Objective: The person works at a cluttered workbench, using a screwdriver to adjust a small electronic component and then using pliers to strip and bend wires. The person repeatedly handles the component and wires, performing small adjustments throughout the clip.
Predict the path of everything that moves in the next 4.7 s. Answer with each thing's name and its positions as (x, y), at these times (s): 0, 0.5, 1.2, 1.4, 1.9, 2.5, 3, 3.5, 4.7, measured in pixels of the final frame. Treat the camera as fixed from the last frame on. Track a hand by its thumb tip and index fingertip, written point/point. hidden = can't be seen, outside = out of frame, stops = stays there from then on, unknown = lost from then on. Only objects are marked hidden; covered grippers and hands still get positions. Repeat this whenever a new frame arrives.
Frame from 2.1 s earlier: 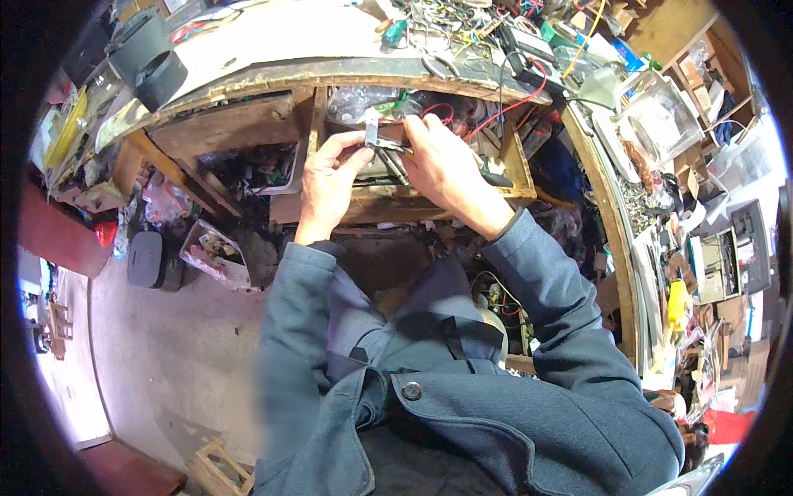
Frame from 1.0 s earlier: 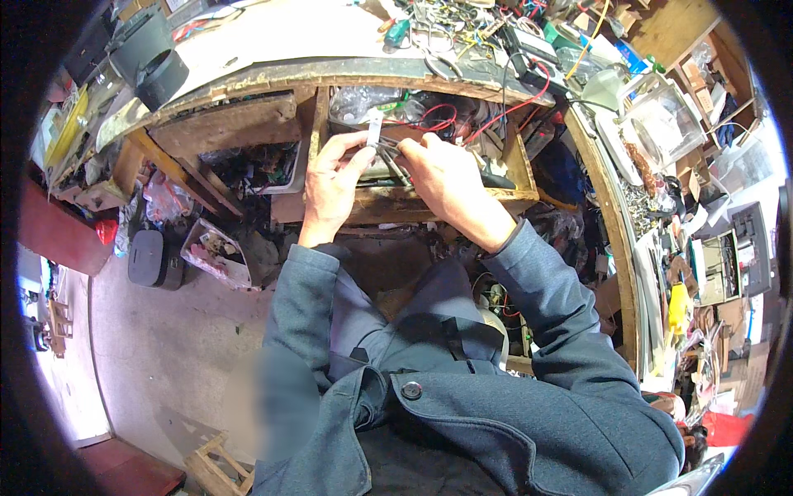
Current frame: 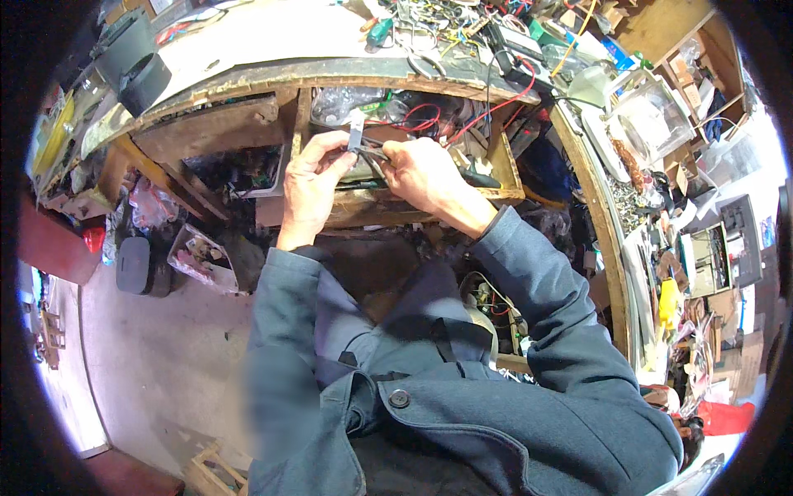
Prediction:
yellow-handled pliers: (380, 153) (379, 149) (384, 155) (387, 154) (393, 155) (388, 164) (392, 163) stops

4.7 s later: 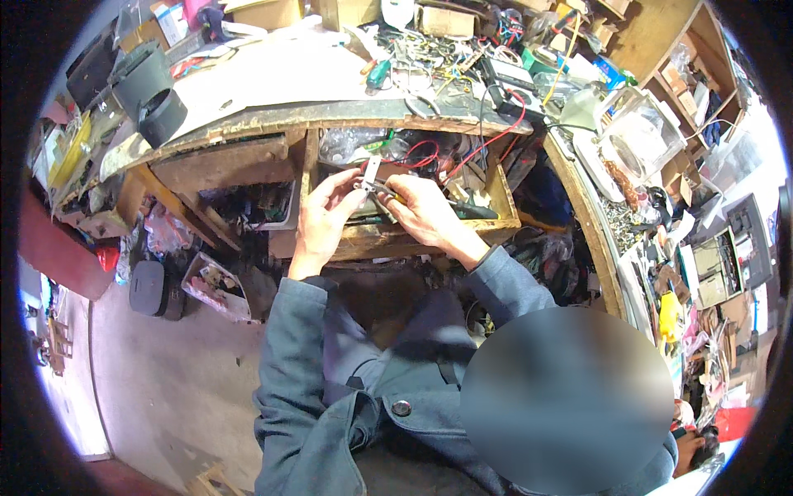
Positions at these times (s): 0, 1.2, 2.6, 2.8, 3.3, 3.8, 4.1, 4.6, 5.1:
small metal thermostat component with flat strip: (369, 176) (408, 171) (498, 151) (479, 150) (412, 166) (409, 169) (475, 155) (499, 157) (493, 152)
yellow-handled pliers: (392, 196) (427, 193) (494, 171) (480, 170) (435, 186) (432, 189) (487, 176) (504, 179) (498, 174)
left hand: (357, 193)/(357, 173) (402, 185)/(401, 169) (368, 180)/(371, 180) (371, 183)/(374, 181) (379, 177)/(383, 176) (369, 173)/(375, 170) (368, 176)/(373, 174) (396, 201)/(399, 196) (430, 211)/(433, 210)
right hand: (382, 198)/(392, 195) (415, 192)/(419, 193) (478, 157)/(476, 159) (463, 164)/(457, 167) (421, 187)/(422, 188) (424, 186)/(428, 185) (472, 167)/(468, 173) (488, 170)/(483, 177) (484, 168)/(478, 174)

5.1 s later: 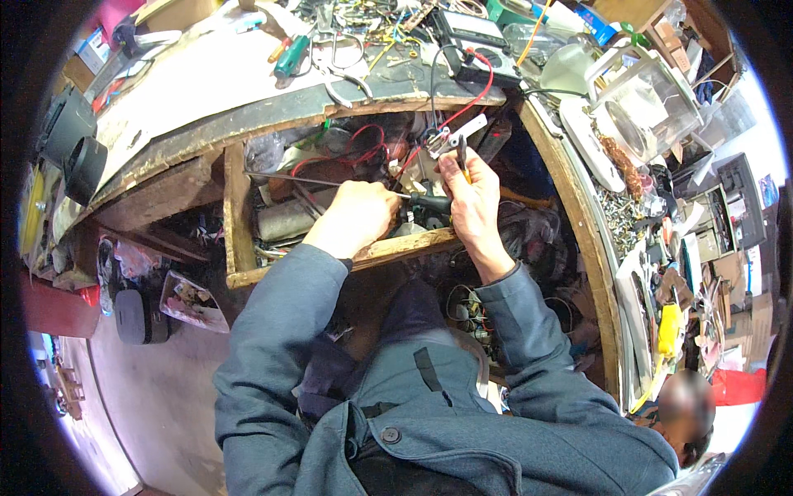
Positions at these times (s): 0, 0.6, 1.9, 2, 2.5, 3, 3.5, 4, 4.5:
small metal thermostat component with flat strip: (455, 135) (439, 134) (425, 139) (427, 140) (422, 138) (409, 144) (389, 161) (384, 199) (324, 230)
yellow-handled pliers: (463, 164) (451, 164) (442, 167) (444, 168) (439, 168) (432, 171) (414, 181) (409, 204) (388, 200)
left hand: (385, 211)/(389, 208) (395, 211)/(391, 209) (397, 209)/(396, 207) (396, 208)/(397, 206) (367, 216)/(370, 200) (386, 218)/(394, 192) (381, 210)/(376, 193) (373, 226)/(382, 184) (323, 242)/(317, 194)
right hand: (444, 159)/(437, 164) (433, 157)/(431, 167) (424, 164)/(422, 167) (428, 162)/(426, 166) (425, 164)/(425, 167) (417, 167)/(419, 170) (413, 187)/(420, 175) (407, 211)/(409, 198) (407, 209)/(400, 193)

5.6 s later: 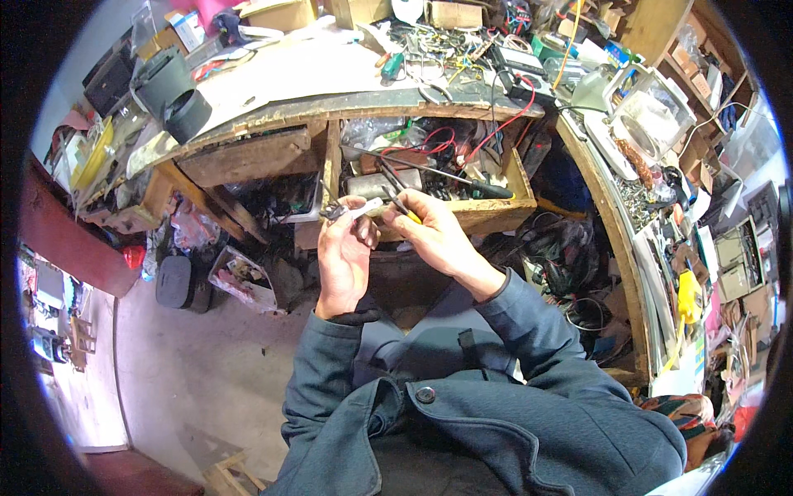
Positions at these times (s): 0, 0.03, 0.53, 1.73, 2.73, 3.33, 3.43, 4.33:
small metal thermostat component with flat strip: (347, 211) (344, 212) (347, 230) (361, 241) (360, 246) (358, 243) (360, 243) (322, 239)
yellow-handled pliers: (406, 212) (409, 214) (388, 253) (391, 263) (386, 266) (386, 262) (388, 262) (433, 172)
left hand: (345, 215)/(360, 202) (344, 217)/(357, 203) (353, 240)/(348, 217) (339, 243)/(357, 221) (329, 236)/(353, 225) (330, 242)/(356, 216) (335, 243)/(359, 215) (295, 233)/(321, 227)
right hand: (390, 218)/(393, 220) (392, 219)/(398, 220) (380, 267)/(398, 271) (376, 280)/(383, 283) (379, 288)/(387, 286) (381, 276)/(389, 277) (386, 273)/(394, 275) (431, 177)/(447, 176)

